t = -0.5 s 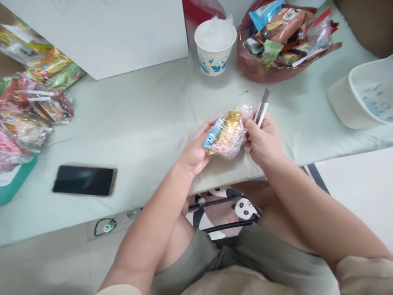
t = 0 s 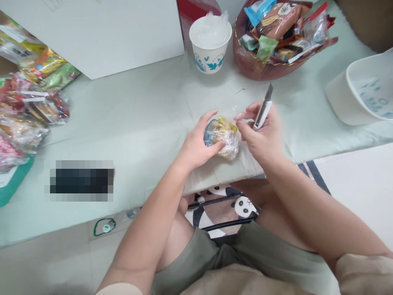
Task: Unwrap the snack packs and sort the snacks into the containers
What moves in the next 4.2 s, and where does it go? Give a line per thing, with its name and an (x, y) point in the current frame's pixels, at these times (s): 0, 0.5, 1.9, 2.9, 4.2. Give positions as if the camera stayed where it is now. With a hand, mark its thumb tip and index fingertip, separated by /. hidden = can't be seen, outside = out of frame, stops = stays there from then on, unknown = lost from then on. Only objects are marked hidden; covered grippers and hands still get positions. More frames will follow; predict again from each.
blue snack packet: (209, 135) (205, 136) (196, 129) (196, 130) (191, 125)
yellow snack packet: (225, 135) (219, 135) (209, 114) (208, 116) (209, 130)
clear plastic wrap: (226, 137) (220, 135) (212, 118) (213, 119) (209, 128)
white utility knife: (263, 111) (246, 124) (240, 140) (225, 150) (252, 121)
left hand: (221, 145)/(219, 112) (219, 137)/(220, 128) (212, 128)/(210, 123) (209, 125)/(209, 122) (205, 125)/(191, 104)
right hand: (234, 122)/(243, 115) (239, 117)/(231, 119) (237, 124)/(226, 124) (217, 137)/(216, 147) (246, 120)/(248, 112)

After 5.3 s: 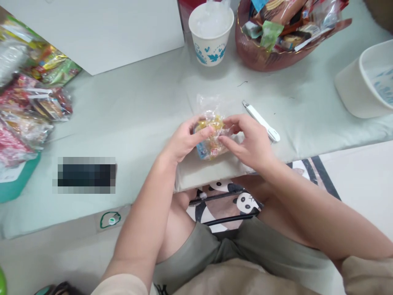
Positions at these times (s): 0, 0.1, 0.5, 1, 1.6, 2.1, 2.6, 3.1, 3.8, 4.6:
blue snack packet: (203, 150) (203, 150) (186, 136) (179, 136) (204, 139) (225, 141) (226, 136) (225, 136) (201, 133) (199, 132)
yellow snack packet: (212, 133) (212, 134) (198, 122) (194, 122) (218, 136) (220, 133) (218, 134) (215, 138) (213, 129) (220, 122)
clear plastic wrap: (211, 127) (210, 128) (186, 117) (190, 125) (213, 143) (210, 147) (208, 151) (207, 153) (206, 133) (184, 133)
left hand: (217, 130)/(216, 122) (216, 126)/(215, 123) (181, 102)/(183, 111) (179, 102)/(180, 109) (212, 116)/(197, 118) (214, 124)/(208, 138) (212, 125)/(202, 139) (217, 130)/(210, 135) (175, 94)/(182, 108) (154, 121)/(146, 121)
right hand: (219, 137)/(221, 129) (220, 137)/(222, 132) (219, 147)/(223, 153) (228, 139)/(228, 135) (213, 135)/(229, 122) (216, 134)/(218, 122) (210, 142)/(214, 125) (206, 146)/(216, 128) (220, 134)/(223, 113) (235, 131)/(220, 127)

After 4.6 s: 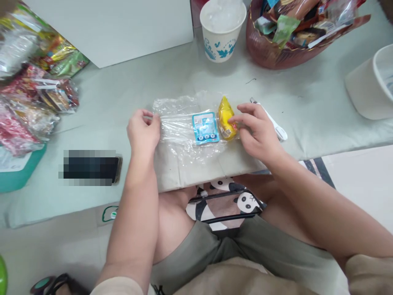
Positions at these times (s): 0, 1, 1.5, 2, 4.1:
blue snack packet: (206, 128) (207, 129) (203, 133) (203, 133) (179, 110)
yellow snack packet: (227, 119) (240, 121) (240, 121) (240, 121) hidden
clear plastic wrap: (190, 129) (200, 132) (198, 140) (194, 138) (211, 126)
left hand: (160, 115)/(153, 115) (211, 146)/(211, 123) (194, 161)/(201, 123) (184, 173)/(184, 176) (180, 125)/(184, 107)
right hand: (242, 128)/(227, 124) (251, 149)/(254, 157) (248, 150)/(251, 158) (250, 148)/(254, 156) unknown

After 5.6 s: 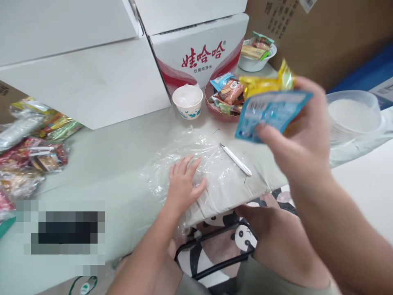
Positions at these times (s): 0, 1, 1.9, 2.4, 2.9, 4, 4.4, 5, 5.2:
blue snack packet: (270, 115) hidden (241, 80) stops
yellow snack packet: (267, 84) hidden (231, 95) stops
clear plastic wrap: (193, 172) (193, 172) (193, 192) (191, 200) (185, 176) (180, 172) (181, 172) (175, 176) (181, 168)
left hand: (201, 177)/(200, 160) (203, 178)/(204, 163) (181, 168)/(169, 161) (171, 168)/(165, 161) (143, 153)/(143, 160) (149, 167)/(141, 158) (139, 164)/(136, 168) (133, 153)/(129, 165) (140, 155)/(138, 163)

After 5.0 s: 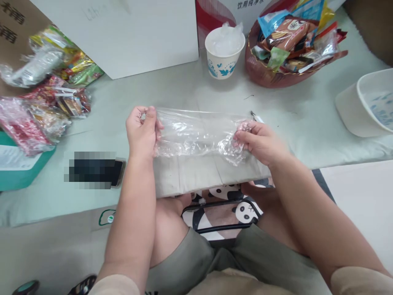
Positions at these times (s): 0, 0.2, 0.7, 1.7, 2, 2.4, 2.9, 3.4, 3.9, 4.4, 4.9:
clear plastic wrap: (198, 134) (205, 127) (202, 126) (207, 128) (205, 127) (188, 132) (230, 119) (195, 128) (216, 129) (216, 136) (209, 137)
left hand: (154, 103)/(150, 115) (161, 106)/(158, 116) (173, 112)/(165, 115) (172, 123)/(166, 119) (163, 117)/(161, 119) (164, 115)/(146, 104) (200, 147)/(194, 150) (184, 111)/(196, 119) (212, 142)/(207, 146) (215, 132)/(220, 132) (220, 142)/(216, 140)
right hand: (232, 133)/(239, 131) (242, 120)/(249, 122) (234, 133)/(242, 130) (240, 126)/(245, 126) (247, 119)/(246, 123) (219, 159)/(217, 152) (250, 111)/(232, 103) unknown

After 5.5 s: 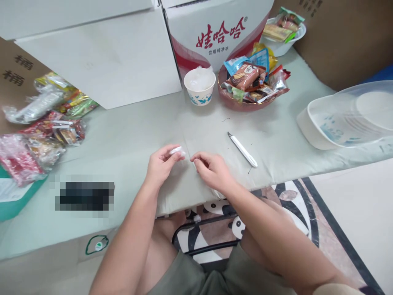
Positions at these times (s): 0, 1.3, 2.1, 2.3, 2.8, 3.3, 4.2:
blue snack packet: (260, 60) (260, 60) (294, 40) (294, 33) (296, 28) (294, 18) hidden
yellow snack packet: (265, 52) (265, 52) (303, 28) hidden hidden hidden (223, 20)
clear plastic wrap: (177, 152) (197, 81) stops
red-brown basket of snacks: (252, 84) (252, 84) (283, 70) (286, 62) (291, 55) (283, 50) (283, 50)
left hand: (183, 152)/(178, 146) (217, 83)/(223, 86) (263, 87)/(261, 89) (270, 81)/(267, 84) (290, 72)/(286, 77) (289, 74)/(285, 67) (168, 148)/(174, 146)
right hand: (196, 162)/(190, 164) (247, 113)/(250, 113) (262, 111)/(265, 114) (274, 109)/(273, 113) (289, 113)/(284, 116) (290, 111)/(286, 114) (185, 144)/(194, 144)

